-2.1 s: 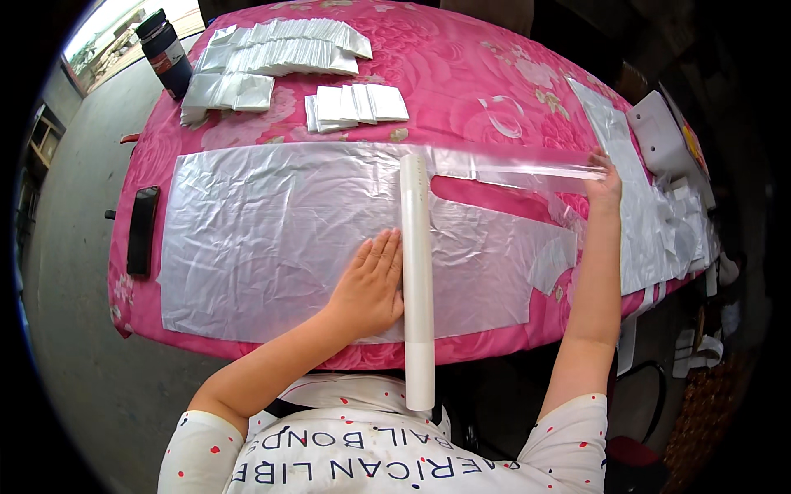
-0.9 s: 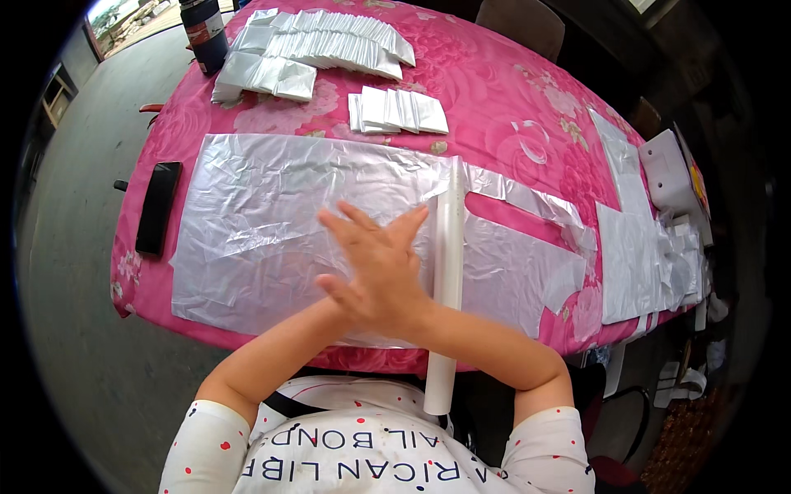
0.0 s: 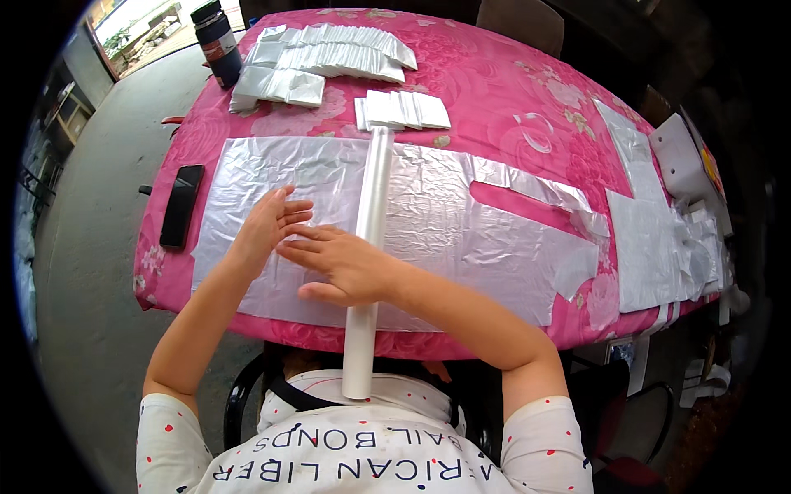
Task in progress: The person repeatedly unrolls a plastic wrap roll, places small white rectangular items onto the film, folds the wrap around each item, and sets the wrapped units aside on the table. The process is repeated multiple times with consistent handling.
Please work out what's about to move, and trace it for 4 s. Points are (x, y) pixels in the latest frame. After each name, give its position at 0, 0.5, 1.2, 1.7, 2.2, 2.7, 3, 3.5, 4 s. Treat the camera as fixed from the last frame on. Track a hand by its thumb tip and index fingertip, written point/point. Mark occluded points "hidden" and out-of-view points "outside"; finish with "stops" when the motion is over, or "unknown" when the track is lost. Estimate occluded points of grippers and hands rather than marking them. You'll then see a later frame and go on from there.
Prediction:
white roller tube: (368, 259) (250, 254) (238, 238) (297, 227) (308, 296) (310, 312) (310, 318) (324, 376) (383, 294)
translucent white plastic bag: (352, 220) (248, 236) (237, 214) (301, 194) (321, 267) (320, 276) (334, 268) (430, 245) (380, 248)
left hand: (282, 190)/(295, 189) (219, 327)/(210, 299) (233, 365)/(259, 331) (286, 321)/(275, 289) (255, 365)/(301, 379) (254, 368)/(300, 390) (254, 386)/(298, 396) (252, 415)/(271, 402) (354, 312)/(370, 284)
right hand: (306, 294)/(287, 251) (249, 274)/(237, 242) (221, 198)/(230, 184) (263, 224)/(283, 211) (366, 187)/(374, 179) (363, 209)/(365, 210) (389, 194)/(391, 202) (495, 168)/(493, 175) (417, 170)/(419, 177)

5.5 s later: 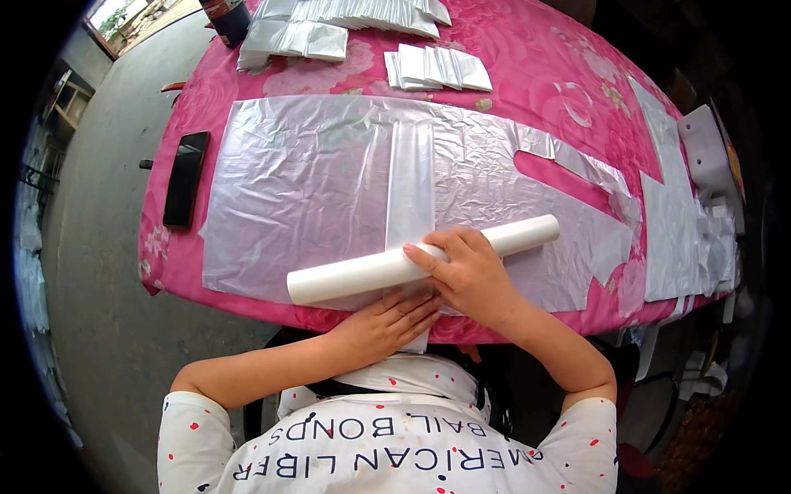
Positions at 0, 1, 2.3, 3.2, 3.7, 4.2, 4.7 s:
white roller tube: (423, 259) (424, 132) stops
translucent white plastic bag: (410, 222) (409, 238) (412, 206) (408, 231) (404, 209) (414, 210) (412, 210)
left hand: (402, 335)/(433, 312) (392, 325)/(412, 293) (407, 271)/(409, 218) (381, 271)/(400, 235) (386, 219)/(365, 176) (430, 251)/(405, 185) (432, 260)/(401, 183)
right hand: (433, 275)/(410, 245) (432, 293)/(411, 267) (430, 248)/(421, 208) (433, 259)/(427, 247) (417, 216)/(434, 234) (419, 216)/(434, 234) (449, 243)/(461, 238)

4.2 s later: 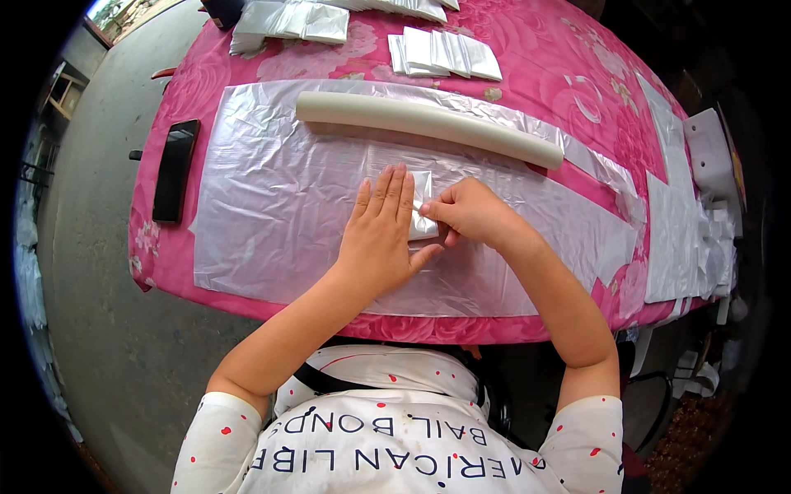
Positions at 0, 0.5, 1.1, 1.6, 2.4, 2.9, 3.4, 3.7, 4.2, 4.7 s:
white roller tube: (433, 121) (433, 121) (433, 121) (433, 121) (433, 121) (444, 178) (479, 231) (491, 231) stops
translucent white plastic bag: (418, 205) (415, 206) (340, 286) (329, 325) (488, 64) stops
translucent white plastic bag: (352, 198) (352, 198) (352, 198) (352, 198) (352, 198) (352, 198) (352, 198) (494, 214) (447, 207) (459, 208)
left hand: (433, 247)/(407, 177) (434, 257)/(404, 176) (320, 347)/(329, 337) (324, 333)/(322, 325) (334, 310)/(339, 284) (393, 316)/(406, 272) (480, 312)/(496, 255) (496, 309)/(509, 262) (498, 306)/(505, 269) (495, 305)/(500, 274)
right hand: (422, 210)/(436, 230) (453, 239)/(465, 234) (326, 270)/(321, 220) (340, 321)/(326, 302) (493, 64)/(513, 62) (502, 261)/(513, 224) (572, 272)/(590, 241) (627, 279)/(641, 268) (551, 261)/(567, 227) (631, 263)/(633, 257)

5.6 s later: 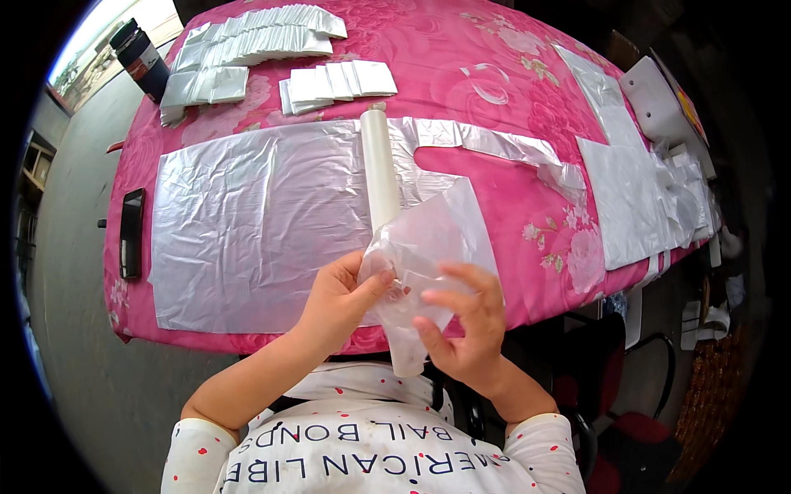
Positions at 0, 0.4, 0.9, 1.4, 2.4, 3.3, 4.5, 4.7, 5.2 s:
white roller tube: (387, 228) (387, 228) (387, 228) (387, 228) (393, 245) (404, 245) (398, 241) stops
translucent white plastic bag: (340, 222) (336, 227) (327, 226) (328, 230) (318, 239) (321, 230) (321, 221) stops
left hand: (391, 273)/(402, 265) (385, 279)/(402, 283) (361, 278)/(367, 269) (380, 287)/(373, 279) (226, 243)/(225, 249) (386, 267)/(387, 220) (389, 271)/(386, 223) (391, 271)/(388, 224) (395, 266)/(392, 219)
right hand: (409, 319)/(426, 289) (473, 267)/(473, 259) (580, 242)/(595, 223) (410, 295)/(413, 284) (401, 363)/(420, 348) (411, 361)/(424, 353) (595, 65)/(580, 51) outside (173, 276)/(168, 234)

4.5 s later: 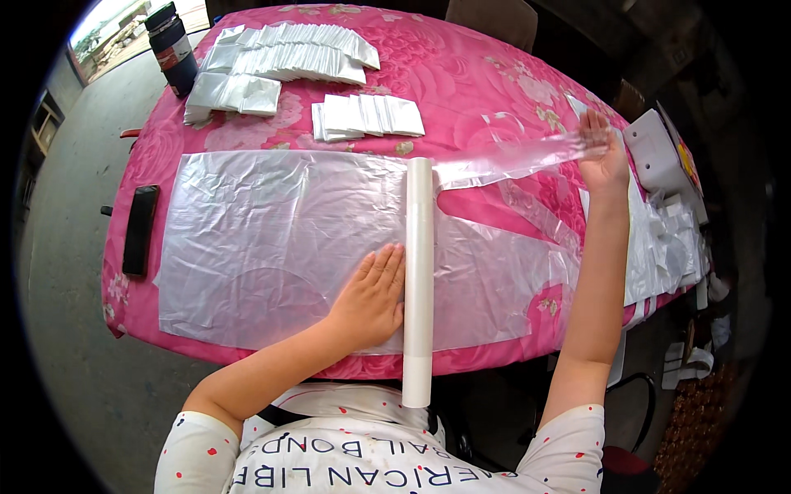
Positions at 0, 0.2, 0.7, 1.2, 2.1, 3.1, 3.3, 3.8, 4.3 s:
white roller tube: (419, 282) (419, 282) (419, 282) (419, 282) (229, 262) (238, 247) (266, 247) (285, 331) (287, 339)
translucent white plastic bag: (328, 245) (319, 245) (301, 241) (304, 245) (228, 241) (235, 220) (268, 223) (295, 303) (294, 310)
left hand: (400, 304)/(402, 259) (402, 304)/(403, 259) (405, 299)/(408, 255) (381, 159)/(400, 170) (174, 303)/(181, 287) (223, 369)/(254, 333) (258, 346)/(253, 317) (237, 399)/(284, 404) (241, 406)/(286, 405)
right hand: (607, 127)/(596, 112) (449, 55)/(439, 36) (181, 282)/(180, 239) (426, 300)/(428, 261) (216, 305)/(203, 268) (202, 233)/(220, 209) (228, 256)/(252, 234) (368, 182)/(362, 185) (331, 236)/(345, 238)

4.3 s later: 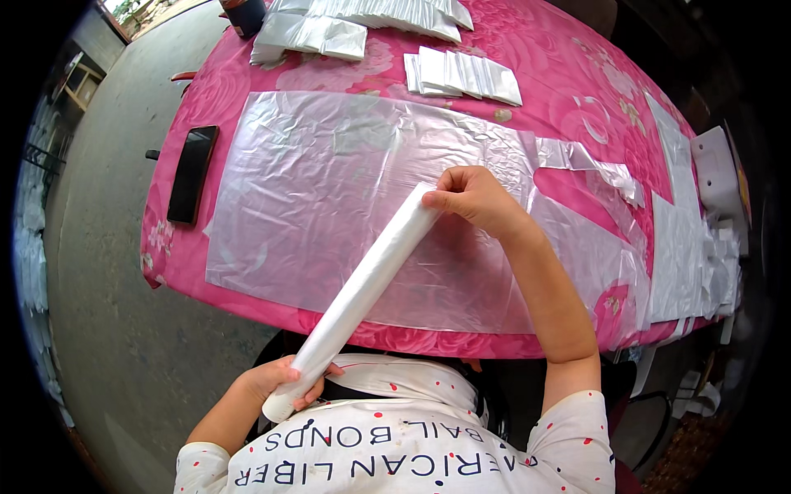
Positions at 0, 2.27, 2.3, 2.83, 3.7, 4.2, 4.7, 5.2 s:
white roller tube: (351, 303) (424, 272) (424, 272) (463, 242) (426, 224) (457, 149) (454, 163) (465, 159)
translucent white plastic bag: (370, 274) (421, 214) (423, 213) (406, 236) (412, 249) (413, 244) (411, 258) (417, 255)
left hand: (294, 375)/(339, 374) (378, 359)/(397, 301) (380, 360)/(398, 303) (407, 374)/(416, 320) (402, 345)/(434, 319) (399, 350)/(428, 330) (388, 359)/(415, 343) (412, 288)/(400, 224)
right hand: (423, 198)/(435, 202) (485, 123)/(483, 124) (485, 124)/(485, 121) (458, 257)/(457, 216) (413, 241)/(393, 208) (445, 172)/(432, 141) (448, 283)/(419, 257) (490, 185)/(489, 147)

